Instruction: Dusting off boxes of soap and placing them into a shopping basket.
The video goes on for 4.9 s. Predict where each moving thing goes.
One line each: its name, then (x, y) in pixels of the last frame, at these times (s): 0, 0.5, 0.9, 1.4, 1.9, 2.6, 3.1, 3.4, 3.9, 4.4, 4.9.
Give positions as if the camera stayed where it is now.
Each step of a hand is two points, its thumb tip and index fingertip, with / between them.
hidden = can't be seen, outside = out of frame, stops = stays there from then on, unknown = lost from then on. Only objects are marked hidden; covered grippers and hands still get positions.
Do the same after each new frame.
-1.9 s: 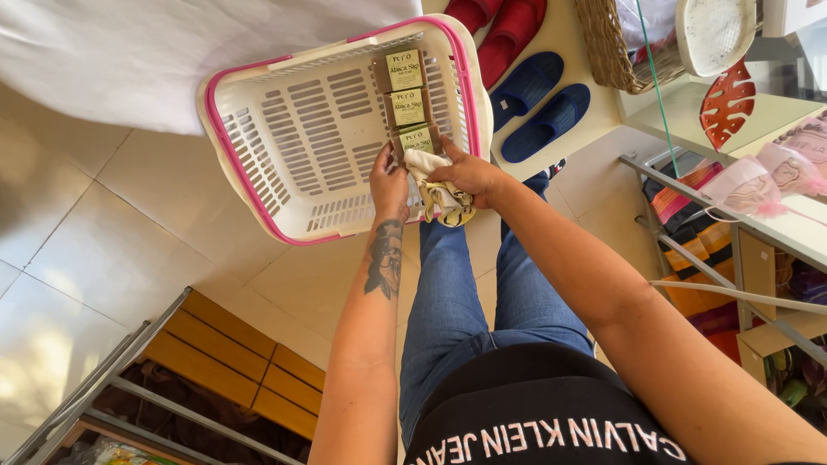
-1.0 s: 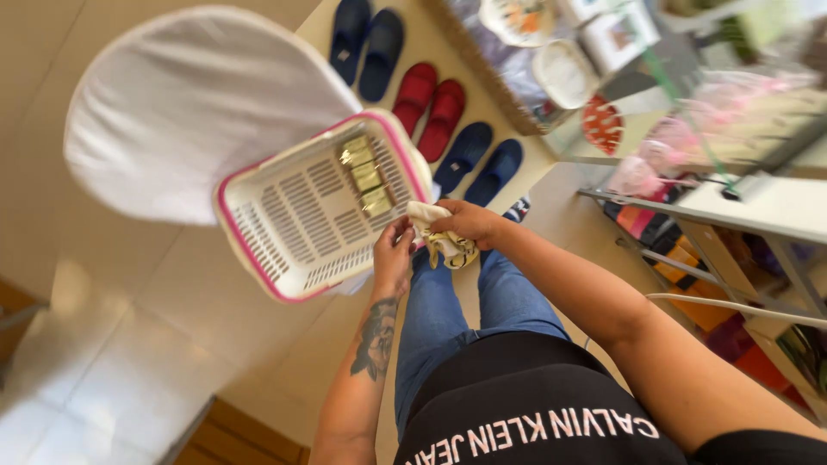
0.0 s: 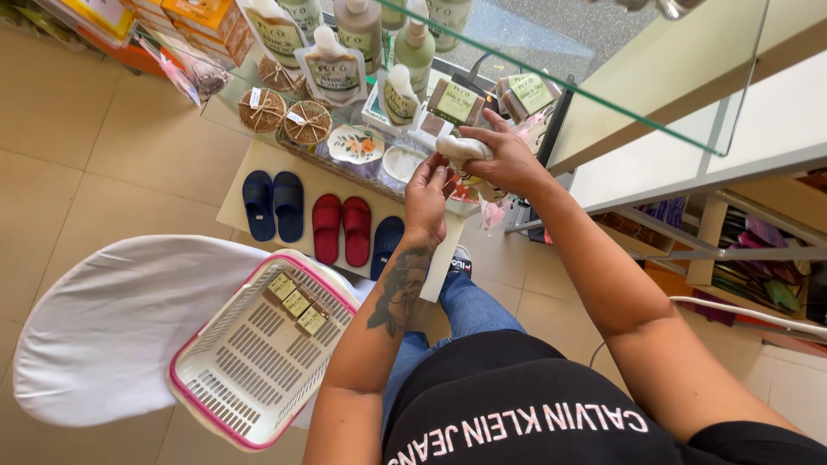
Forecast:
white and yellow dusting cloth: (468, 158) (463, 163) (460, 204) (480, 172) (431, 207) (440, 168) (422, 194) (423, 237) (411, 204) (423, 187) (409, 200)
brown soap box with green label: (456, 103) (456, 114) (450, 164) (437, 207) (434, 235) (400, 237) (378, 234) (364, 228) (354, 229) (370, 242) (376, 248)
left hand: (444, 169)/(441, 149) (426, 164)/(419, 160) (439, 167)/(433, 175) (438, 212)/(424, 199) (434, 251)/(414, 212) (400, 253)/(383, 221) (367, 238)/(359, 215) (350, 232)/(341, 215) (333, 233)/(346, 231) (378, 247)/(345, 225) (385, 255)/(360, 226)
right hand: (464, 170)/(456, 130) (467, 166)/(450, 141) (473, 210)/(446, 190) (475, 189)/(468, 155) (438, 223)/(410, 199) (440, 191)/(426, 144) (426, 210)/(413, 179) (436, 245)/(413, 227) (436, 216)/(413, 186) (416, 207)/(402, 173) (419, 211)/(393, 179)

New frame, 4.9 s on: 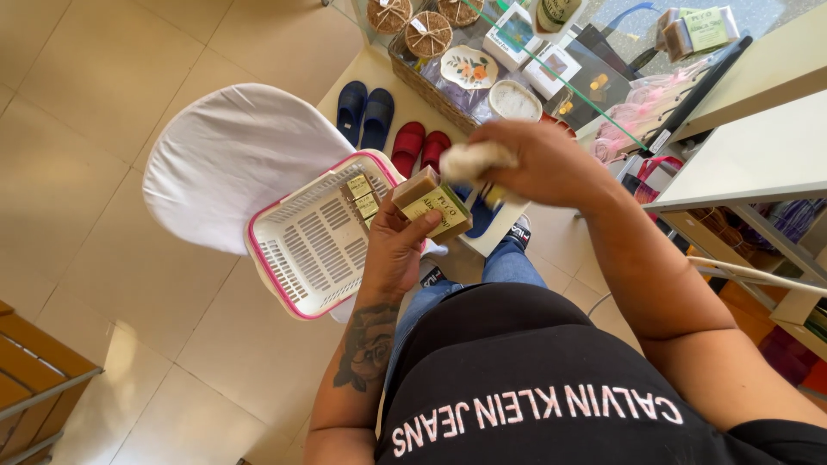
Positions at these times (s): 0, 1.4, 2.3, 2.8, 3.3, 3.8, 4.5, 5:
white and yellow dusting cloth: (477, 164) (459, 205) (388, 271) (354, 240) (351, 244) (369, 235) (532, 134) (545, 121)
brown soap box with green label: (432, 205) (371, 206) (310, 218) (291, 193) (293, 193) (349, 195) stops
brown soap box with green label: (706, 28) (706, 28) (706, 28) (706, 28) (706, 28) (706, 28) (706, 28) (567, 38)
left hand: (437, 216)/(419, 182) (390, 209)/(384, 203) (355, 260)/(350, 264) (342, 243)/(331, 244) (345, 246)/(328, 247) (358, 240)/(354, 229) (501, 140)/(497, 124) (525, 111)/(519, 95)
right hand: (484, 177)/(467, 139) (464, 216)/(444, 197) (381, 269)/(375, 251) (348, 242)/(353, 223) (347, 245)/(353, 223) (375, 242)/(367, 226) (522, 143)/(550, 105) (550, 118)/(589, 100)

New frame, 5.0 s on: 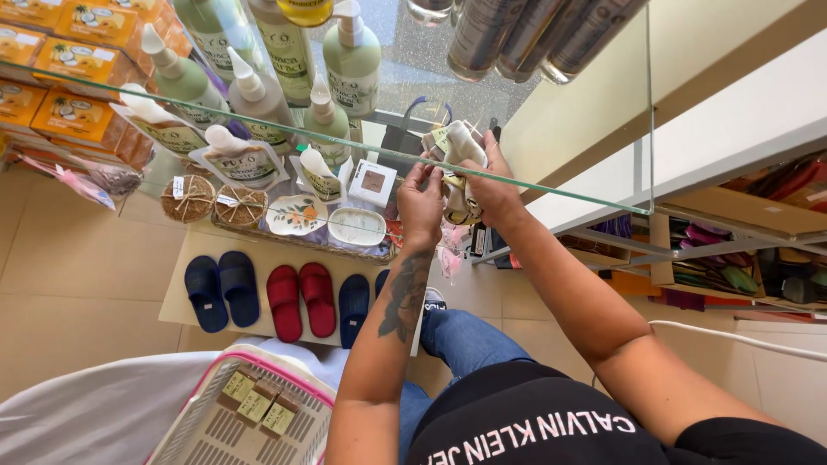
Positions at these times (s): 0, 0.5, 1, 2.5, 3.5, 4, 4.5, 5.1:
white and yellow dusting cloth: (461, 165) (464, 218) (413, 278) (374, 247) (352, 460) (337, 356) (381, 329) (408, 343)
brown soap box with green label: (446, 139) (429, 195) (365, 279) (334, 342) (323, 382) (318, 388) (345, 361) (342, 354)
left hand: (437, 167)/(425, 152) (428, 208)/(415, 191) (361, 274)/(353, 264) (343, 342)/(331, 313) (305, 328)/(331, 296) (308, 342)/(329, 286) (338, 319)/(357, 312) (340, 348)/(340, 339)
right hand: (465, 164)/(495, 131) (452, 220)/(459, 175) (408, 291)/(402, 253) (380, 263)/(379, 231) (373, 450)/(334, 446) (357, 363)/(329, 334) (393, 324)/(349, 314) (390, 345)/(364, 333)

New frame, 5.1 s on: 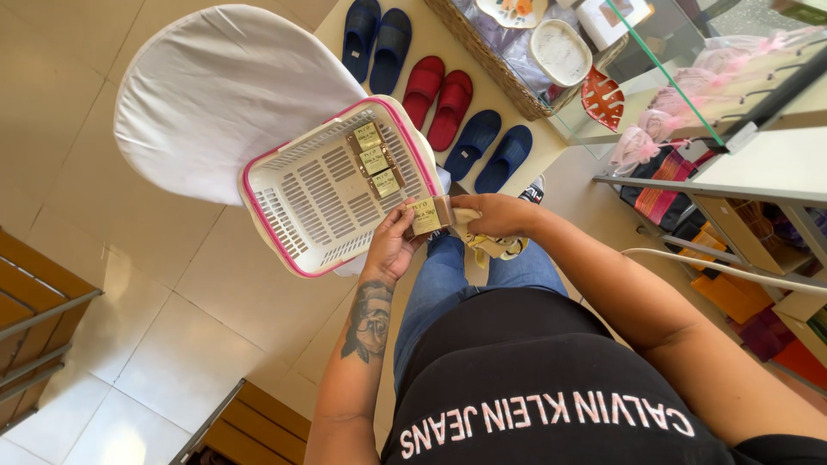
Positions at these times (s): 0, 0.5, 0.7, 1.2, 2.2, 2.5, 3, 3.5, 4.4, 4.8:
white and yellow dusting cloth: (488, 238) (415, 198) (389, 182) (355, 163) (407, 163) (476, 157) (669, 76) (660, 100) (551, 212) (472, 245)
brown soap box with green label: (428, 214) (368, 184) (352, 162) (334, 139) (339, 171) stops
brown soap box with green label: outside outside outside outside outside outside outside (768, 19) (571, 282) (483, 313)
left hand: (411, 207)/(412, 198) (360, 188)/(355, 187) (349, 171)/(343, 169) (334, 155)/(324, 150) (381, 196)/(378, 186) (454, 165)/(463, 140) (628, 69)/(623, 50) (684, 54)/(665, 41) (503, 191)/(499, 171) (455, 229)/(449, 211)
right hand: (472, 231)/(446, 206) (402, 193)/(394, 170) (378, 174)/(374, 157) (345, 162)/(350, 139) (406, 170)/(401, 156) (475, 170)/(471, 148) (667, 75)/(723, 41) (673, 96)/(722, 69) (536, 224)/(558, 170) (475, 263)/(482, 232)

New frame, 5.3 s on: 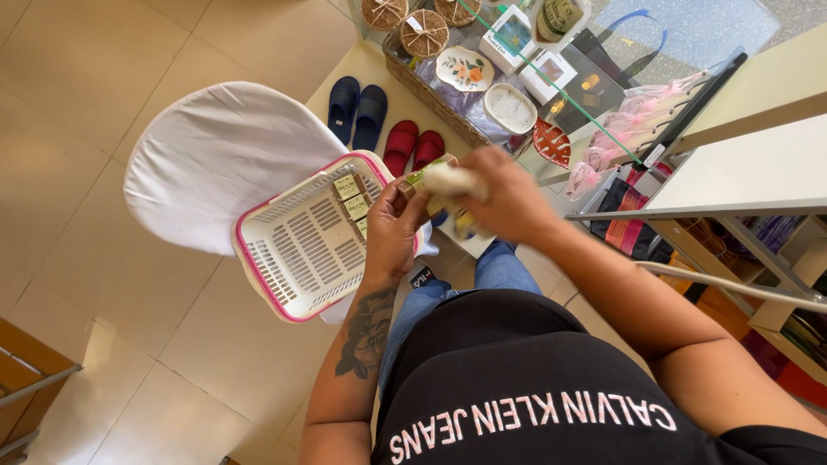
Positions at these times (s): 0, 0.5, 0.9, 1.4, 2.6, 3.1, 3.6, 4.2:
white and yellow dusting cloth: (452, 186) (501, 138) (494, 131) (477, 157) (469, 160) (489, 136) (472, 171) (453, 197)
brown soap box with green label: (424, 180) (444, 204) (424, 195) (414, 186) (435, 197) (433, 202) (418, 201) (425, 219)
left hand: (428, 189)/(419, 172) (440, 225)/(433, 192) (416, 204)/(407, 184) (394, 193)/(395, 186) (397, 180)/(447, 197) (394, 176)/(449, 186) (398, 187)/(430, 191) (450, 230)/(435, 207)
right hand: (462, 201)/(460, 166) (503, 159)/(503, 130) (500, 152)/(499, 119) (478, 175)/(477, 141) (462, 180)/(463, 145) (486, 154)/(488, 123) (471, 189)/(466, 157) (454, 210)/(446, 179)

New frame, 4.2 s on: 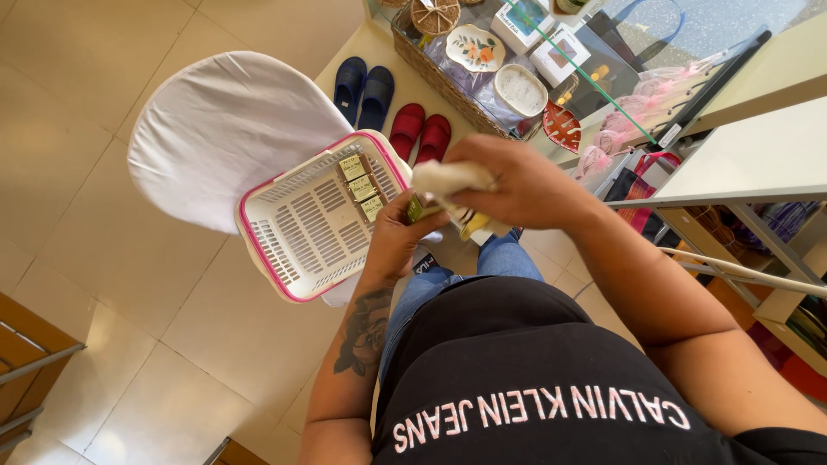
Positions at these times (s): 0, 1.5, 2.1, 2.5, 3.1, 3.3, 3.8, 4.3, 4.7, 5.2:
white and yellow dusting cloth: (452, 186) (441, 226) (384, 222) (368, 223) (364, 217) (374, 212) (396, 203) (433, 208) (429, 219) (407, 216)
white basket with pink rim: (327, 216) (327, 216) (327, 216) (327, 216) (327, 216) (327, 216) (315, 220) (311, 210) (306, 214) (318, 215)
brown soap box with green label: (424, 208) (389, 215) (344, 216) (344, 203) (352, 197) stops
left hand: (449, 219)/(434, 196) (400, 238)/(362, 205) (340, 227)/(327, 222) (341, 210)/(329, 207) (343, 214)/(324, 214) (364, 245)/(352, 236) (378, 254)/(379, 242) (371, 244)/(371, 233) (396, 232)/(386, 222) (396, 232)/(385, 209)
right hand: (453, 200)/(446, 167) (410, 209)/(416, 209) (363, 211)/(370, 199) (353, 211)/(365, 197) (352, 205)/(364, 187) (364, 204)/(363, 195) (387, 196)/(386, 189) (427, 201)/(426, 191) (426, 210)/(422, 196) (402, 202)/(400, 194)

